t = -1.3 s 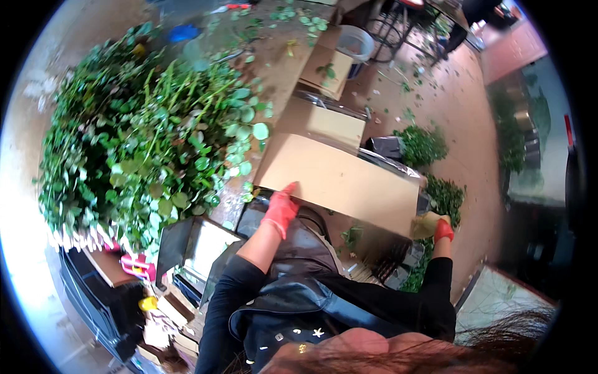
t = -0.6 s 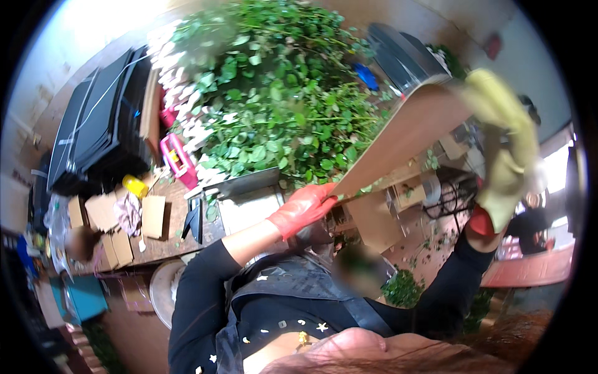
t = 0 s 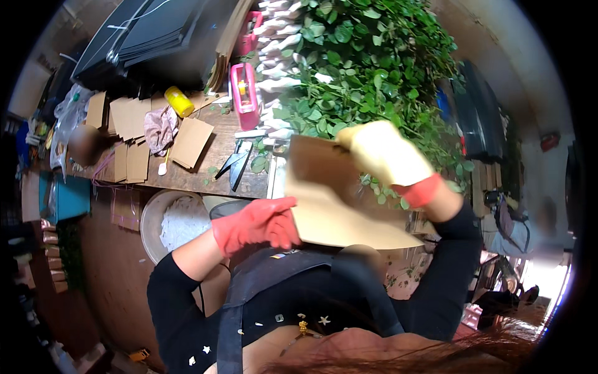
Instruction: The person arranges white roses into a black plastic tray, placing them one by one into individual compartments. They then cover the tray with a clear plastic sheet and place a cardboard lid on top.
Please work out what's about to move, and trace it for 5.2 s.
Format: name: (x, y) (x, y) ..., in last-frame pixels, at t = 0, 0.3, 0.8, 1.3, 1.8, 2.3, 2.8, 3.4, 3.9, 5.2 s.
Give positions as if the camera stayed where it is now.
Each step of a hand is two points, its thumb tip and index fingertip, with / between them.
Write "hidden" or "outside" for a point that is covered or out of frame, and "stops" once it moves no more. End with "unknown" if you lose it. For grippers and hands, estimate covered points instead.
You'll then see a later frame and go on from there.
large corrugated cardboard sheet: (336, 201) (313, 198) (309, 196) (318, 176) (320, 170) (322, 183) (301, 180) (291, 180) (290, 182) (297, 178)
small cardboard piece: (191, 142) (191, 142) (191, 142) (191, 142) (186, 143) (297, 183) (291, 187) (280, 182) (282, 185) (286, 179)
leafy white rose: hidden hidden hidden hidden hidden hidden hidden (335, 71) (336, 106) hidden
leafy white rose: (374, 93) (374, 93) (374, 93) (374, 93) (374, 93) (374, 93) (374, 93) (377, 78) (379, 66) (333, 203)
left hand: (292, 195)/(297, 231) (285, 186)/(283, 180) (302, 200)/(311, 171) (304, 198)/(313, 171) (309, 194)/(315, 169) (300, 197)/(305, 174) (280, 196)/(279, 191) (272, 206)/(279, 188) (272, 206)/(280, 187) (279, 207)/(286, 192)
right hand: (354, 150)/(351, 147) (330, 152)/(326, 150) (319, 158)/(321, 149) (293, 220)/(282, 201) (200, 146)/(191, 133) (301, 184)/(306, 192) (295, 186)/(303, 196) (382, 85)/(375, 78) (372, 70)/(376, 59) (367, 205)/(360, 199)

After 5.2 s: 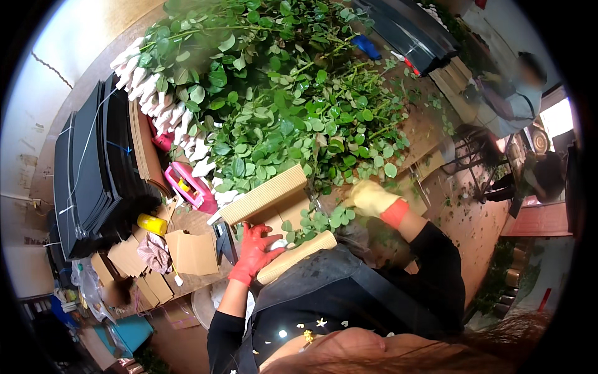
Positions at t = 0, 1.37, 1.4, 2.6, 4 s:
large corrugated cardboard sheet: (280, 220) (283, 219) (284, 219) (279, 225) (283, 232)
bunch of white roses: hidden (301, 92) (300, 104) (309, 142) (294, 161)
right hand: (355, 201)/(346, 200) (351, 82)/(335, 76) (348, 89)/(332, 83) (380, 143)/(360, 135) (256, 26)/(244, 20)

